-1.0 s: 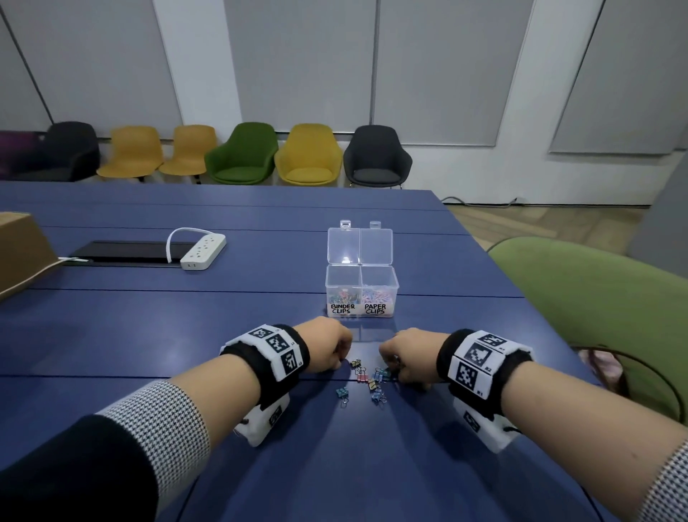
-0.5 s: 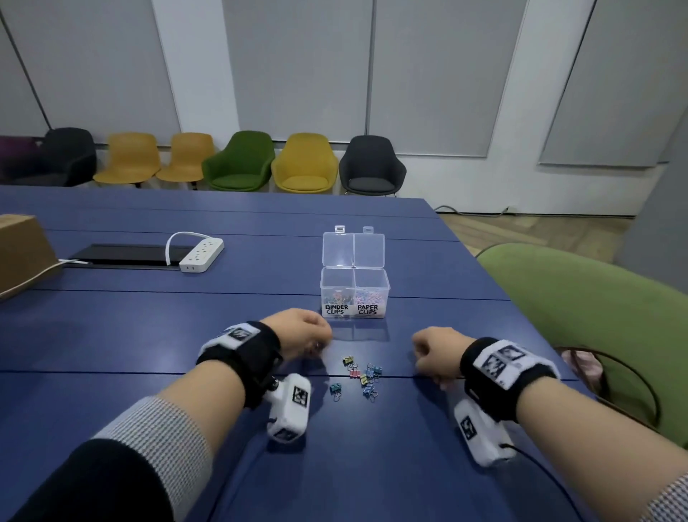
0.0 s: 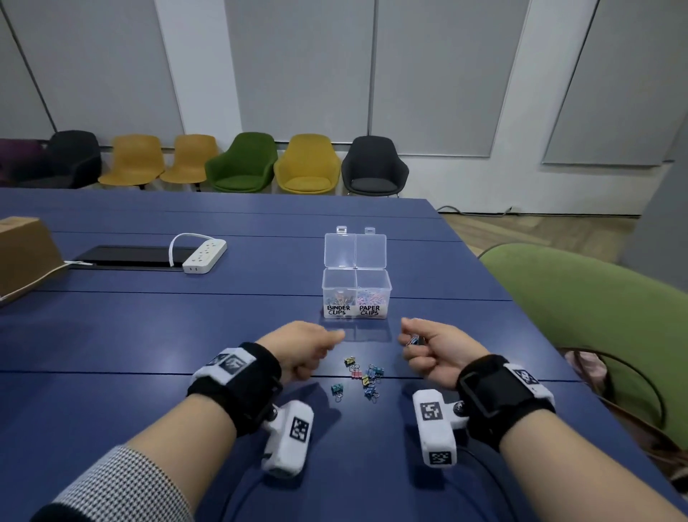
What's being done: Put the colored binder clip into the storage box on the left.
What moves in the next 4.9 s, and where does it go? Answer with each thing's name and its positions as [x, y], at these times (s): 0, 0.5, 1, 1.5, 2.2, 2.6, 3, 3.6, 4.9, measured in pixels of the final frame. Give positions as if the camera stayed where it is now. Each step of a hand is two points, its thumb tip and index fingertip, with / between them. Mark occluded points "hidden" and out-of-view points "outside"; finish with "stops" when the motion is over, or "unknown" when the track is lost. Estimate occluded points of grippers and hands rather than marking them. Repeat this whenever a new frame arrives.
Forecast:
teal binder clip: [338, 390] [321, 366] [304, 343] [324, 270] hidden hidden hidden hidden hidden
yellow binder clip: [349, 362] [349, 362] [349, 362] [349, 362] [349, 362] hidden hidden hidden [335, 345]
yellow binder clip: [365, 381] [365, 381] [365, 381] [365, 381] [365, 381] hidden hidden hidden [411, 334]
left hand: [344, 333]/[324, 345] [346, 391]/[333, 381] [316, 336]/[316, 336] [336, 253]/[337, 259] [339, 317]/[337, 310] [361, 378]/[361, 354] [339, 367]/[339, 366] [338, 366]/[336, 359] [338, 337]/[345, 341]
right hand: [402, 321]/[411, 329] [380, 370]/[381, 360] [405, 323]/[417, 330] [410, 345]/[402, 343] [367, 275]/[362, 278] [358, 382]/[363, 359] [385, 372]/[384, 370] [368, 378]/[367, 371] [403, 311]/[403, 316]

